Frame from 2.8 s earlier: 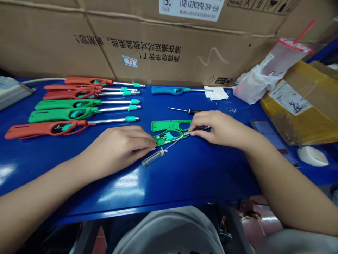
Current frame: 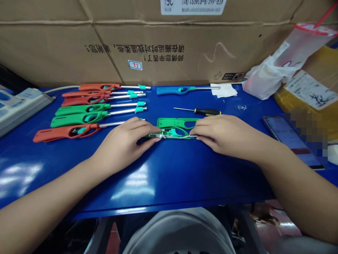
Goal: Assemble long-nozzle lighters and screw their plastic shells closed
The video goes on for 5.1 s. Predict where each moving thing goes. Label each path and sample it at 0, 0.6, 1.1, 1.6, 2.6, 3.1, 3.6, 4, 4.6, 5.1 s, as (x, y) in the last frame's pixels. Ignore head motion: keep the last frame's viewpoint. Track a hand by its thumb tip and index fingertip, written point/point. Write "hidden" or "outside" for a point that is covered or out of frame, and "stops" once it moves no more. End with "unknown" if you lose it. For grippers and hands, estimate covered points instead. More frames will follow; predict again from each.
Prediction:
open green lighter body with nozzle: (173, 133) (173, 134) (173, 134) (173, 136) (174, 140) stops
clear gas tank with tube: (152, 135) (154, 134) (153, 137) (153, 137) (155, 144) stops
left hand: (159, 139)/(161, 134) (160, 137)/(163, 133) (160, 140)/(163, 132) (160, 142)/(164, 134) (160, 147)/(165, 141) stops
right hand: (198, 136)/(193, 138) (192, 136)/(191, 138) (196, 136)/(193, 138) (192, 137)/(187, 136) (195, 138)/(192, 143) (196, 137)/(194, 144) (199, 139)/(199, 149) (196, 138)/(195, 145) (195, 141)/(198, 150) (196, 141)/(198, 149)

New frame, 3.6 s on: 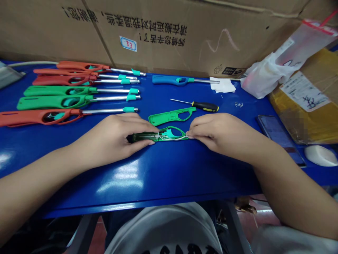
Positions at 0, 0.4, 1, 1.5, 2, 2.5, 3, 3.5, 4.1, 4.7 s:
clear gas tank with tube: (147, 136) (148, 136) (147, 136) (147, 135) (149, 137) (147, 139) (152, 140) (153, 141) (155, 144) (154, 145)
left hand: (154, 141)/(162, 135) (154, 141)/(162, 135) (155, 140)/(161, 133) (154, 140)/(160, 133) (155, 141)/(163, 135) (156, 143)/(165, 135) (156, 141)/(167, 139) (155, 145)/(165, 142) (160, 148)/(165, 144) (158, 148)/(165, 145)
right hand: (196, 134)/(194, 144) (192, 133)/(191, 140) (192, 135)/(193, 145) (192, 135)/(194, 144) (187, 136)/(192, 138) (183, 141)/(183, 138) (182, 137)/(183, 138) (182, 142)/(178, 142) stops

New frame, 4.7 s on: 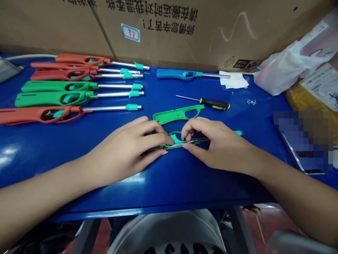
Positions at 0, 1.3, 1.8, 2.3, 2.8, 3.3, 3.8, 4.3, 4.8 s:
clear gas tank with tube: (160, 147) hidden hidden hidden hidden (156, 139) (150, 145) (150, 140) (153, 135)
left hand: (164, 151)/(172, 147) (165, 150)/(175, 142) (165, 150)/(174, 141) (165, 151)/(176, 143) (165, 151)/(172, 145) (166, 150)/(171, 146) (154, 151)/(157, 142) (155, 147)/(160, 142) (154, 138)/(159, 135)
right hand: (188, 144)/(184, 141) (179, 140)/(186, 142) (194, 138)/(200, 138) (189, 139)/(194, 139) (186, 142)/(194, 139) (190, 140)/(195, 140) (194, 138)/(199, 142) (198, 137)/(203, 141) (198, 137)/(203, 142)

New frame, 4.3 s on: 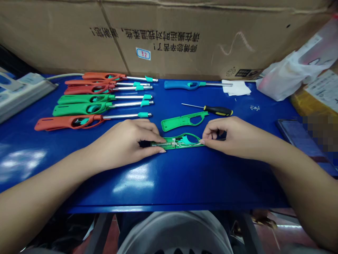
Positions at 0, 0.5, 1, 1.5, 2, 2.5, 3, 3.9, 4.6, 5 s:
clear gas tank with tube: (160, 143) (163, 138) (166, 143) (163, 141) (167, 144) (168, 143) (169, 141) (164, 143) stops
left hand: (164, 150)/(168, 145) (163, 141)/(168, 139) (164, 147)/(171, 146) (167, 144)/(170, 140) (165, 146)/(166, 143) (164, 149)/(168, 145) (167, 145)/(173, 143) stops

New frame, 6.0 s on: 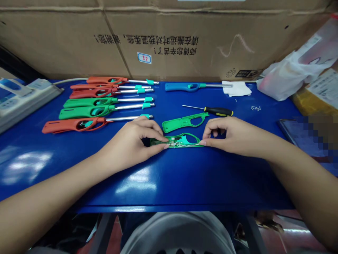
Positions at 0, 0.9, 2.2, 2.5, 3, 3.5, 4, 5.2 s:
green plastic shell cover: (184, 122) (184, 122) (184, 124) (179, 136) (178, 140) (178, 139) (177, 137) (179, 129)
left hand: (169, 145)/(170, 143) (163, 140)/(164, 136) (170, 137)/(175, 117) (170, 144)/(173, 132) (169, 148)/(172, 139) (169, 147)/(172, 139) (171, 146)/(171, 136) (175, 149)/(185, 143)
right hand: (199, 143)/(205, 143) (199, 142)/(208, 144) (204, 116)/(206, 117) (196, 132)/(190, 123) (192, 145)/(187, 134) (191, 145)/(184, 136) (197, 141)/(187, 126) (204, 140)/(202, 144)

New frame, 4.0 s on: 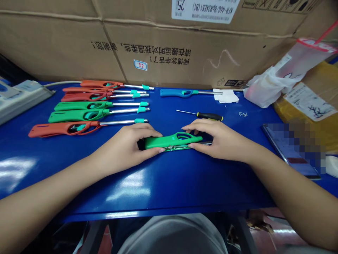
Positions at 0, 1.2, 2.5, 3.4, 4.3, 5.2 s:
open green lighter body with nozzle: (175, 148) (180, 144) stops
green plastic shell cover: (171, 141) (174, 133) (174, 133) (174, 133) (170, 133) (170, 130)
left hand: (165, 149)/(166, 140) (169, 152)/(178, 147) (170, 154)/(180, 148) (163, 146)/(168, 144) (159, 136)/(158, 131) (159, 137)/(161, 127)
right hand: (190, 145)/(181, 131) (197, 144)/(195, 148) (196, 151)/(193, 159) (197, 141)/(196, 145) (196, 132)/(195, 131) (191, 131)/(190, 130)

